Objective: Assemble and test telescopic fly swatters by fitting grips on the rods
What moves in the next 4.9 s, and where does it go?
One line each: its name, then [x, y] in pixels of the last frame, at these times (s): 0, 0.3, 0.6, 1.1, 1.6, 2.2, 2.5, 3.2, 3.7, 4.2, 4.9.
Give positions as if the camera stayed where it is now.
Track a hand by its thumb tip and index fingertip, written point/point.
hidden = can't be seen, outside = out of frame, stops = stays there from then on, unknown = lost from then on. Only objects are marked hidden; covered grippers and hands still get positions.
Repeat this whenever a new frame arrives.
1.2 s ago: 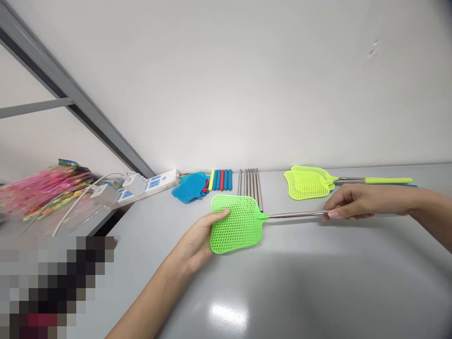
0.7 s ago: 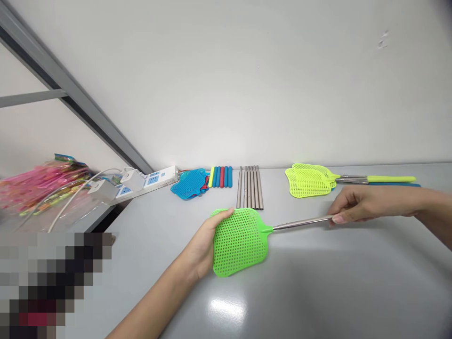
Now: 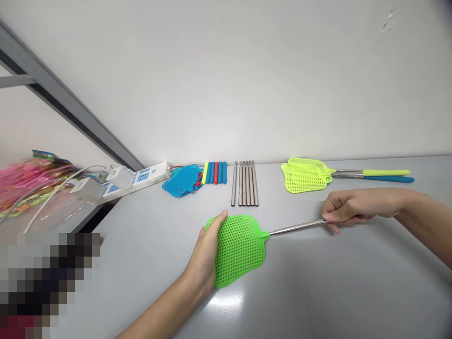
left hand: [228, 212]/[229, 220] [230, 215]/[229, 222] [228, 217]/[232, 225] [230, 216]/[237, 226] [230, 214]/[239, 224] [229, 211]/[238, 221] [228, 209]/[235, 217] [234, 213]/[235, 218] [237, 215]/[239, 220] [233, 212]/[240, 215] [239, 215]/[243, 218]
right hand: [324, 222]/[341, 235] [322, 224]/[340, 239] [321, 225]/[339, 241] [318, 226]/[335, 243] [320, 227]/[335, 245] [318, 224]/[320, 238] [310, 228]/[317, 235] [311, 233]/[320, 248] [307, 238]/[318, 251] [300, 237]/[308, 252] [298, 245]/[309, 258]

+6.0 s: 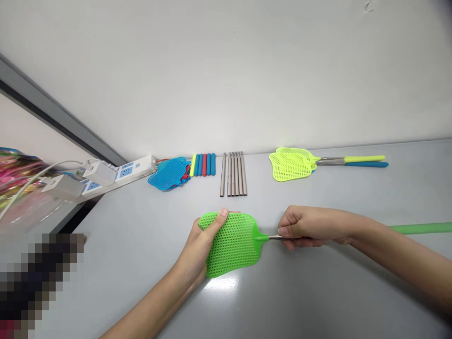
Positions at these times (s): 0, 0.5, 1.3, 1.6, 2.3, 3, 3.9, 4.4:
green telescopic fly swatter: [237, 242] [233, 241] [199, 217] [196, 213] [211, 219] [214, 219] [207, 217] [202, 216]
left hand: [231, 212]/[238, 212] [230, 209]/[238, 211] [194, 183]/[199, 192] [189, 182]/[194, 188] [208, 192]/[207, 198] [210, 193]/[208, 201] [205, 191]/[206, 198] [201, 189]/[197, 189]
right hand: [279, 238]/[295, 251] [276, 237]/[290, 254] [297, 207]/[308, 218] [307, 201]/[312, 212] [309, 204]/[320, 217] [309, 206]/[323, 220] [303, 210]/[307, 223] [301, 212]/[294, 216]

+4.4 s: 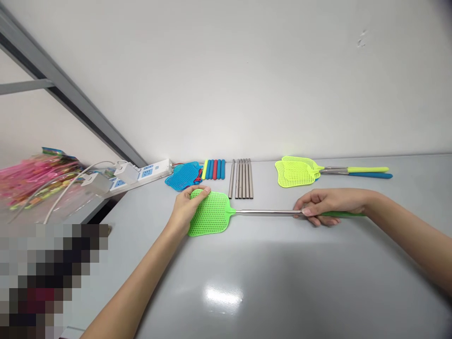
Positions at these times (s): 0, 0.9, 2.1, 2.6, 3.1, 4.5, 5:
green telescopic fly swatter: [213, 213] [202, 209] [186, 214] [186, 215] [189, 224] [184, 221] [185, 218]
left hand: [213, 188]/[209, 189] [243, 215]/[247, 213] [238, 213]/[239, 215] [239, 214]/[238, 216] [242, 222]/[239, 228] [242, 220]/[238, 229] [242, 219]/[242, 226]
right hand: [303, 214]/[297, 219] [298, 217]/[288, 219] [305, 207]/[310, 212] [303, 210]/[313, 216] [304, 211]/[313, 224] [295, 217]/[303, 231] [291, 213]/[296, 231]

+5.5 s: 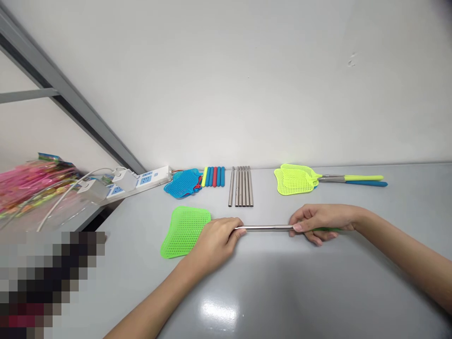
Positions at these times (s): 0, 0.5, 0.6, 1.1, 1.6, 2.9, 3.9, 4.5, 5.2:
green telescopic fly swatter: [186, 230] [179, 229] [179, 231] [181, 241] [182, 243] [171, 237] [166, 242] [163, 239] [159, 239]
left hand: [243, 228]/[242, 235] [237, 220]/[233, 230] [237, 221]/[233, 231] [244, 230]/[236, 240] [247, 233]/[238, 243] [254, 236]/[252, 242] [257, 240]/[240, 250] [247, 230]/[230, 241] [246, 230]/[226, 244]
right hand: [295, 229]/[295, 239] [302, 212]/[318, 219] [301, 212]/[315, 219] [299, 215]/[311, 230] [299, 222]/[309, 236] [274, 240]/[270, 239] [283, 243]/[286, 253] [289, 221]/[296, 240] [286, 228]/[304, 238]

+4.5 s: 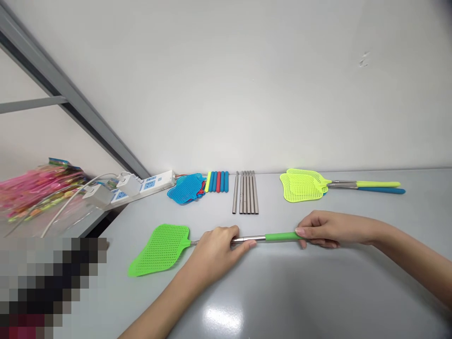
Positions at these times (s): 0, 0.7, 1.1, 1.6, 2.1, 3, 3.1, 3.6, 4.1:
green telescopic fly swatter: [165, 249] [161, 249] [167, 240] [178, 240] [182, 244] [178, 254] [175, 256] [177, 247] [174, 262]
left hand: [253, 240]/[235, 250] [251, 239]/[230, 253] [237, 242]/[236, 248] [264, 259]/[255, 262] [265, 260]/[254, 270] [262, 259]/[253, 275] [262, 259]/[253, 276] [263, 260]/[248, 272] [255, 266]/[245, 282]
right hand: [299, 231]/[306, 251] [295, 238]/[316, 249] [297, 250]/[295, 263] [278, 258]/[270, 267] [276, 262]/[286, 282] [280, 271]/[307, 270] [281, 272]/[307, 269] [279, 269]/[302, 271] [285, 265]/[295, 278]

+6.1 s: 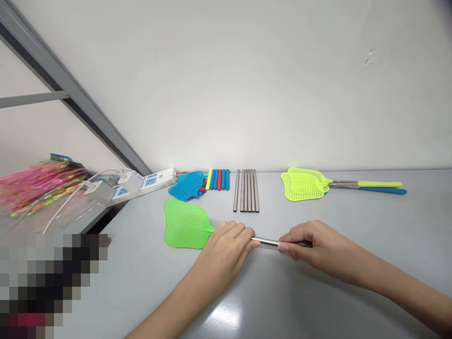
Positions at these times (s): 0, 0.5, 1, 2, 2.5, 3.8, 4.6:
green telescopic fly swatter: [188, 225] [182, 228] [185, 233] [191, 227] [193, 234] [189, 257] [188, 249]
left hand: [257, 242]/[252, 247] [249, 242]/[248, 252] [257, 255]/[257, 262] [256, 245]/[252, 245] [255, 249]/[260, 244] [262, 263]/[250, 270] [266, 271]/[252, 280]
right hand: [283, 247]/[309, 251] [281, 253]/[304, 271] [294, 273]/[300, 287] [276, 249]/[288, 266] [281, 248]/[301, 263] [290, 257]/[303, 274] [287, 268]/[306, 292]

